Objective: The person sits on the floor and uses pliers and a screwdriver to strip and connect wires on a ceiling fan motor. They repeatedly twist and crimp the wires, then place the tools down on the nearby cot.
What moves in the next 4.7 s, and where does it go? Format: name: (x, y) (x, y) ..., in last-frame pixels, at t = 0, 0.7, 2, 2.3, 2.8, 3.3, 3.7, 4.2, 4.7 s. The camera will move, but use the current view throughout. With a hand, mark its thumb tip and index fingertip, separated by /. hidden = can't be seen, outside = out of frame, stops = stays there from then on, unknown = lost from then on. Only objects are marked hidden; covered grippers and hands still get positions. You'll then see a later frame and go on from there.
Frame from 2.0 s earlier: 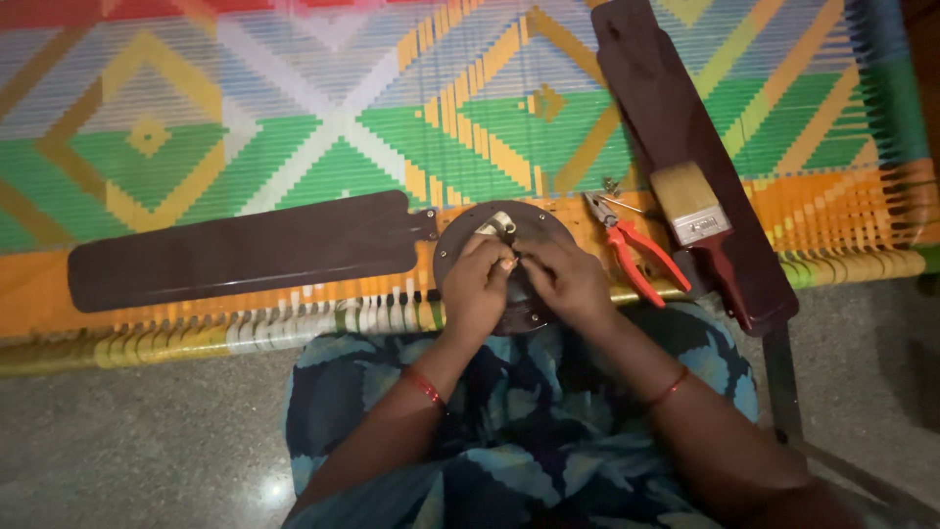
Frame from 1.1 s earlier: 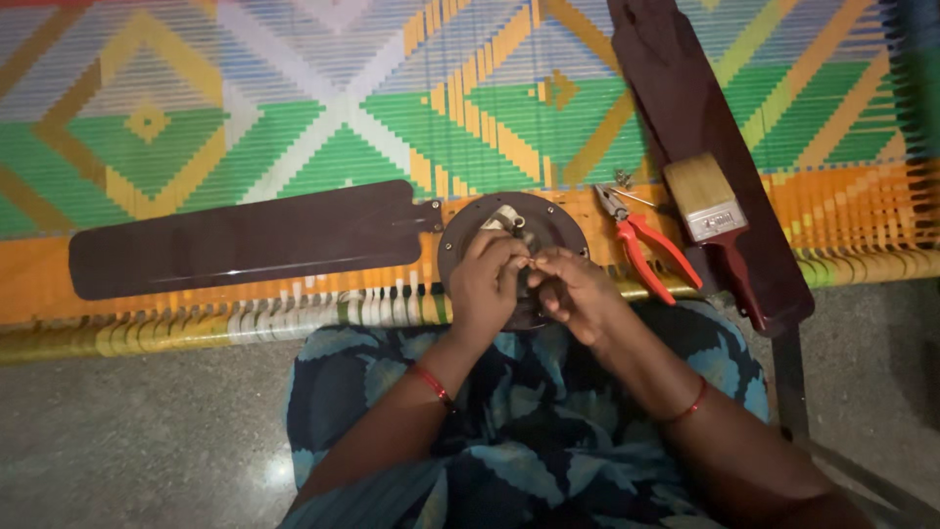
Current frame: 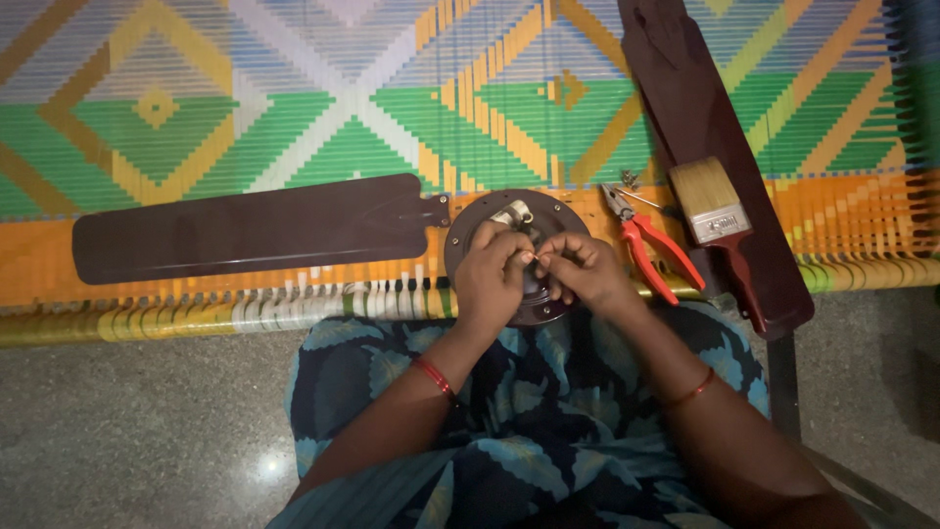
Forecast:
thin fan motor wires: (535, 254) (533, 255) (508, 252) stops
left hand: (528, 251)/(527, 249) (523, 251)/(526, 249) (511, 268)/(501, 260) (510, 269)/(501, 264) (503, 267)/(499, 259) (504, 267)/(500, 262) (505, 267)/(503, 262) stops
right hand: (544, 259)/(540, 259) (541, 260)/(538, 261) (520, 263)/(520, 254) stops

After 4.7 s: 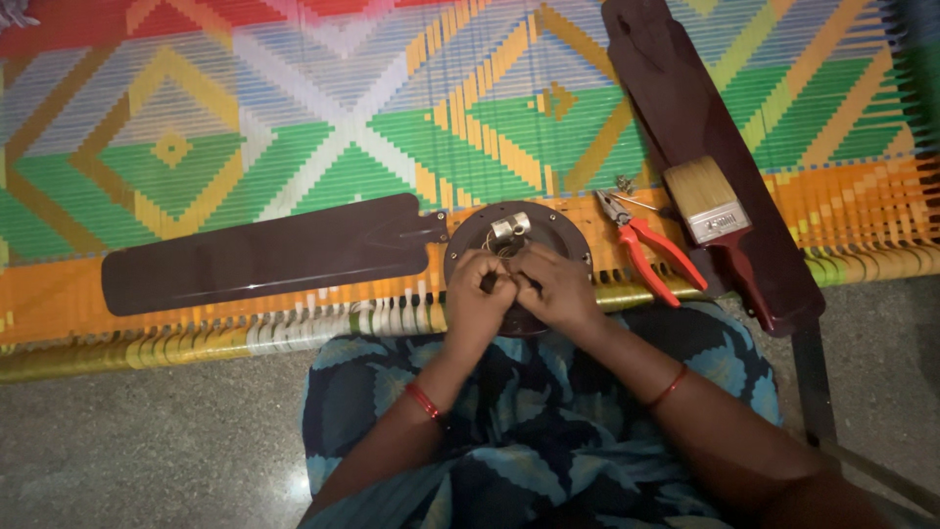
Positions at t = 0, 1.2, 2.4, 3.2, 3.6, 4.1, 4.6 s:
thin fan motor wires: (504, 260) (514, 265) (519, 271) stops
right hand: (514, 278)/(513, 266) (525, 271)/(525, 265) (531, 274)/(526, 272) (537, 271)/(529, 259) (537, 271)/(526, 261) (535, 271)/(529, 258) (532, 270)/(535, 260)

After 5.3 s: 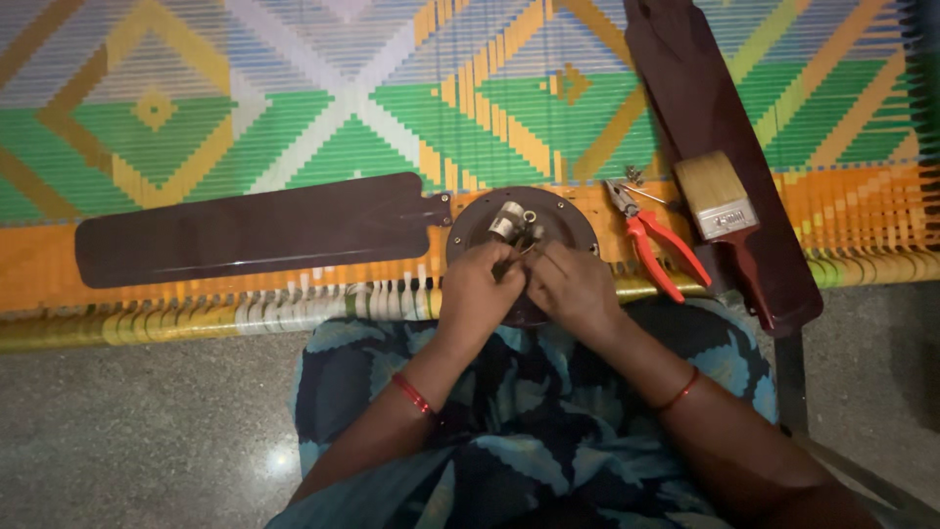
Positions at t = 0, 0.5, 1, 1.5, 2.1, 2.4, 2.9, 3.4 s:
left hand: (519, 266)/(513, 259) (525, 265)/(522, 259) (521, 261)/(527, 265) (523, 259)/(530, 264) (531, 260)/(533, 254) (531, 260)/(529, 248) (525, 252)/(525, 245) (519, 254)/(520, 247)
right hand: (533, 277)/(527, 259) (531, 270)/(536, 257) (537, 264)/(540, 256) (540, 261)/(539, 251) (542, 262)/(546, 250) (543, 262)/(546, 249) (542, 253)/(546, 238) (535, 257)/(534, 246)

